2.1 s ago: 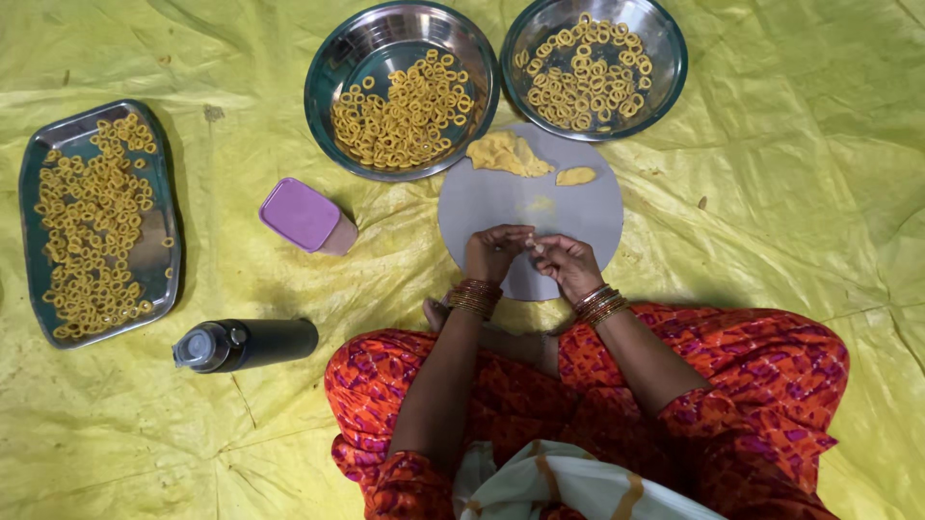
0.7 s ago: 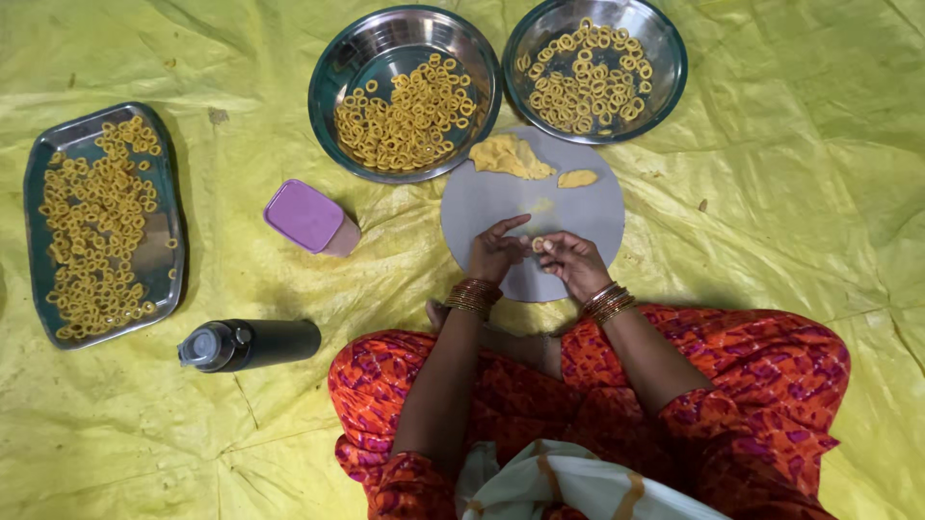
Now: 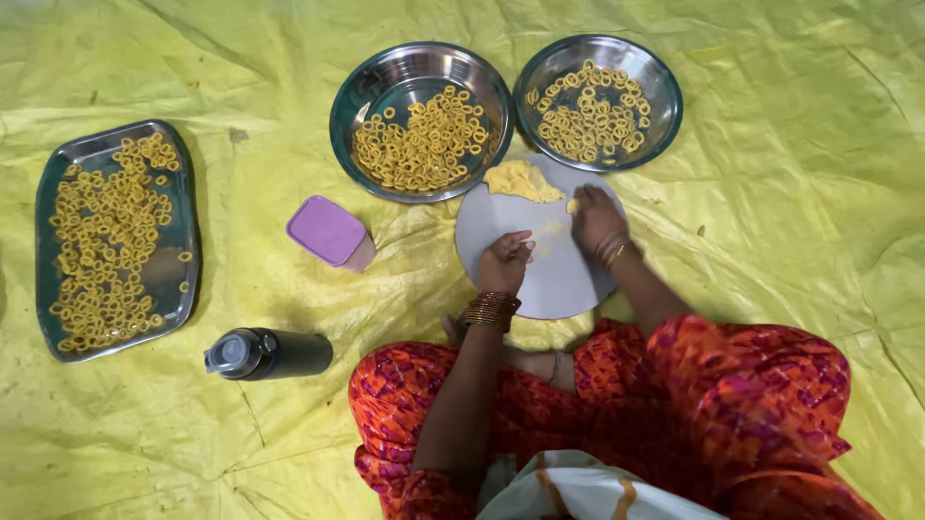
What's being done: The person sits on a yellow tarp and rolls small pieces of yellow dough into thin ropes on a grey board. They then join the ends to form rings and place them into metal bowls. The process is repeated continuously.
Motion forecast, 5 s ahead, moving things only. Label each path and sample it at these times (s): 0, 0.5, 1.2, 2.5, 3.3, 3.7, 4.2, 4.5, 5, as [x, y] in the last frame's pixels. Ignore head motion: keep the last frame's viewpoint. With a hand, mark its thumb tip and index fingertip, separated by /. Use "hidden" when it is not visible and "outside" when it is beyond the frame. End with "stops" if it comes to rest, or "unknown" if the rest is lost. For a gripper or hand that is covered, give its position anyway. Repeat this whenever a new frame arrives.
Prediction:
yellow dough piece: [574, 205] [568, 219] [559, 239] [517, 252] [542, 240] [567, 218] hidden hidden hidden
small yellow dough lump: hidden hidden hidden hidden [525, 271] [501, 226] [495, 215] [480, 202] [480, 202]
left hand: [532, 243]/[530, 235] [493, 246]/[490, 237] [488, 264]/[480, 245] [515, 259]/[509, 245] [523, 276]/[521, 271] [502, 241]/[503, 235] [508, 241]/[501, 225] [508, 238]/[497, 209] [491, 285]/[470, 231]
right hand: [579, 210]/[579, 188] [576, 210]/[588, 188] [565, 244]/[563, 235] [518, 263]/[512, 239] [558, 236]/[548, 233] [572, 226]/[572, 210] [517, 267]/[546, 235] [522, 216]/[571, 192] [508, 259]/[550, 223]

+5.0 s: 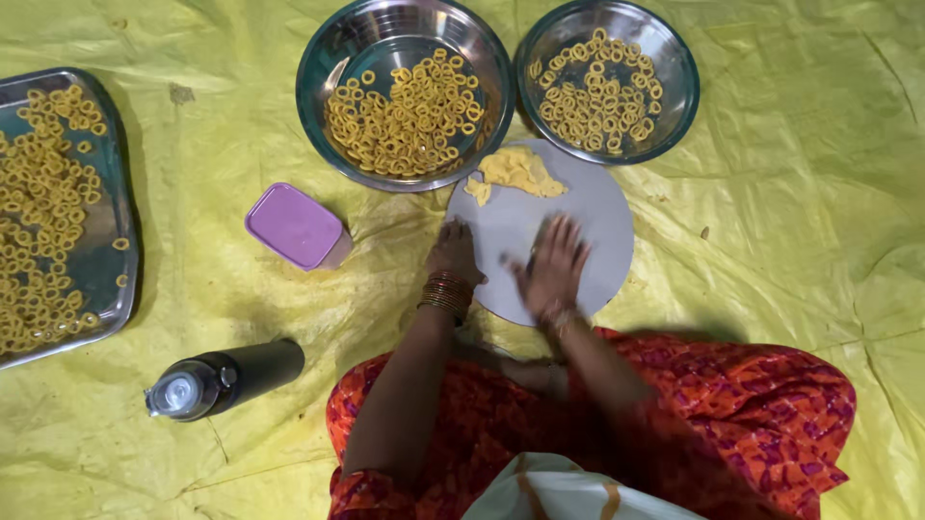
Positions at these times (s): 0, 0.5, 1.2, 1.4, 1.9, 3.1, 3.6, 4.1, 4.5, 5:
yellow dough piece: hidden [549, 274] [545, 267] hidden hidden hidden [555, 290] [550, 288] [560, 266] [521, 237]
left hand: [484, 281]/[463, 220] [484, 275]/[462, 219] [486, 267]/[468, 224] [488, 265]/[469, 224] [492, 262]/[464, 220] [474, 253]/[468, 224] stops
right hand: [507, 256]/[555, 218] [487, 295]/[529, 242] [543, 269]/[568, 229] [523, 233]/[571, 202] [501, 259]/[537, 212] [504, 225]/[544, 181] [479, 288]/[513, 239] [479, 297]/[511, 249] [483, 257]/[523, 207] [492, 238]/[536, 192]

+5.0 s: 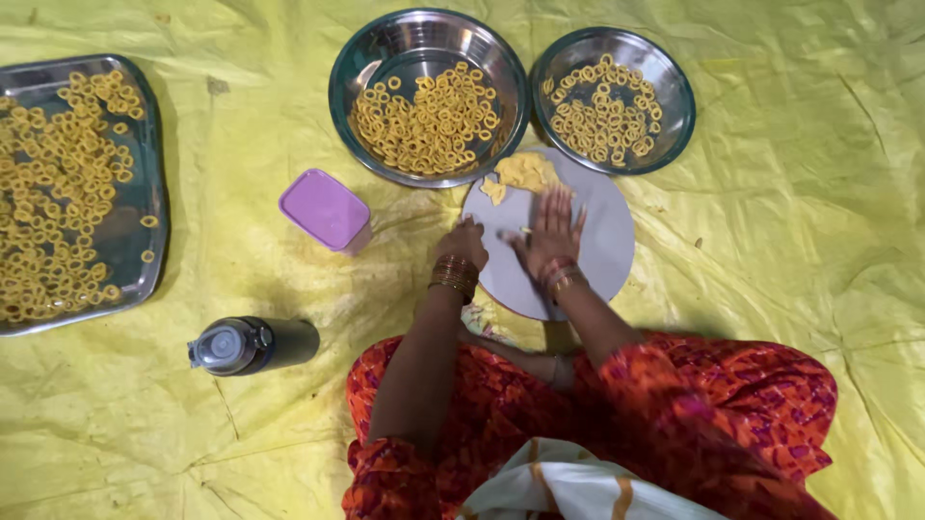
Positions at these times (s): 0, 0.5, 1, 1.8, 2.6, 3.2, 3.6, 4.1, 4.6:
yellow dough piece: [529, 231] [534, 225] [535, 250] [551, 219] [549, 244] [549, 248] [560, 231] [561, 224] [551, 229]
right hand: [502, 230]/[545, 189] [509, 231]/[555, 197] [516, 288]/[552, 244] [540, 220]/[589, 192] [522, 294]/[566, 253] [519, 303]/[556, 258] [545, 245]/[595, 210] [550, 236]/[594, 198] [537, 245]/[577, 208]

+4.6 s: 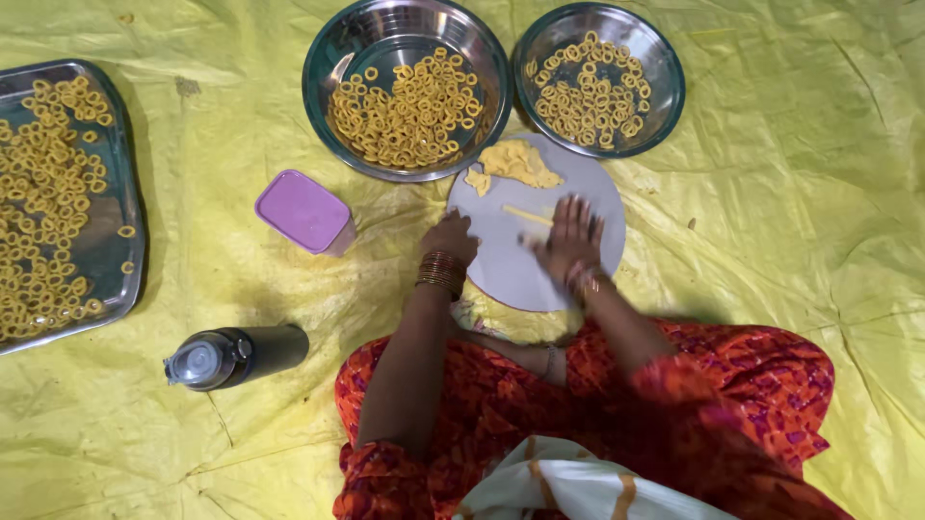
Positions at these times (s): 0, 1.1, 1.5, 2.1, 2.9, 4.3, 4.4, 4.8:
yellow dough piece: [541, 220] [522, 244] [516, 226] [519, 257] [509, 236] hidden hidden hidden
left hand: [479, 241]/[468, 223] [480, 241]/[467, 225] [481, 242]/[469, 226] [506, 252]/[508, 253] [509, 222]/[510, 218] [479, 245]/[460, 230] stops
right hand: [527, 237]/[566, 198] [500, 293]/[538, 247] [489, 258]/[532, 211] [518, 260]/[524, 255] [519, 249]/[515, 228] [511, 241]/[543, 203] [516, 230]/[549, 194] [500, 241]/[531, 205]

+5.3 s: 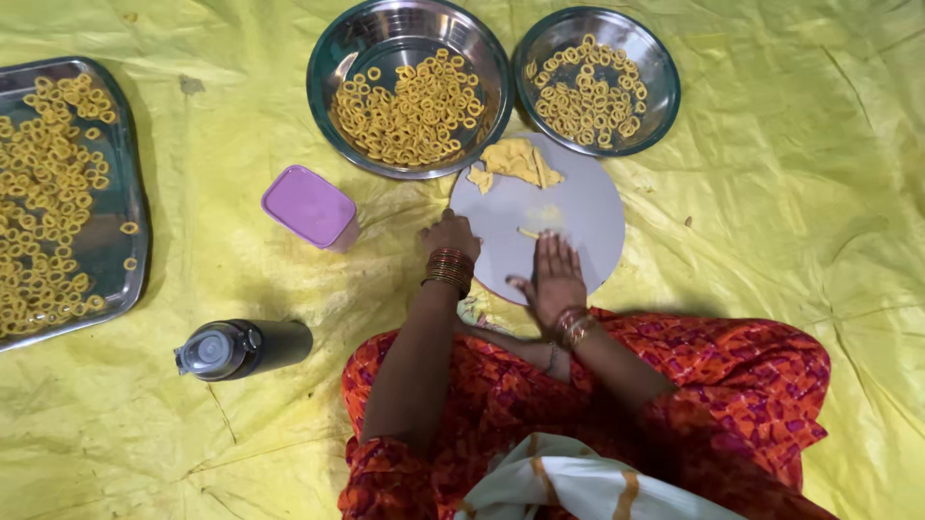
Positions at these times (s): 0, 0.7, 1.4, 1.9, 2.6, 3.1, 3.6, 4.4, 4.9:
yellow dough piece: [533, 234] [544, 214] [550, 219] [554, 211] [555, 216] [543, 212] [542, 213] [544, 219] [547, 222]
right hand: [512, 270]/[544, 231] [528, 225]/[563, 190] [528, 239]/[573, 205] [533, 227]/[577, 191] [539, 241]/[578, 208] [520, 236]/[555, 203] [521, 238]/[557, 199] [500, 246]/[536, 204] [498, 248]/[534, 203]

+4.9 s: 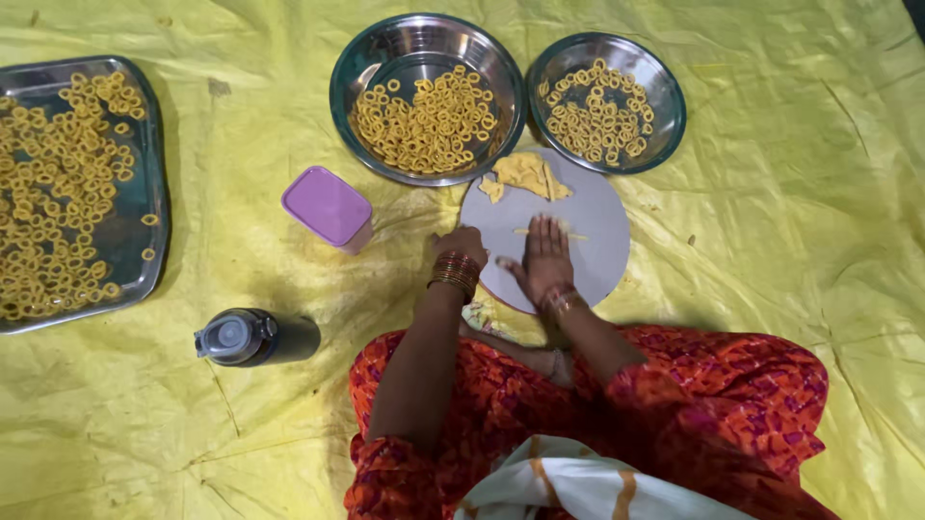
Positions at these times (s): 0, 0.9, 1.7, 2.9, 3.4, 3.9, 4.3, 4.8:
yellow dough piece: [551, 234] [555, 248] [553, 249] [556, 244] [552, 239] [546, 242] [520, 251] [549, 247]
left hand: [487, 252]/[473, 242] [475, 249]/[474, 250] [473, 250]/[471, 249] [482, 249]/[471, 211] [490, 266]/[468, 208] [477, 245]/[470, 211] [472, 245]/[478, 241] [469, 244]/[473, 243]
right hand: [504, 258]/[538, 216] [495, 279]/[515, 234] [489, 285]/[506, 239] [493, 265]/[498, 226] [488, 259]/[494, 221] [490, 269]/[491, 227] [511, 286]/[512, 255] [574, 262]/[569, 258]

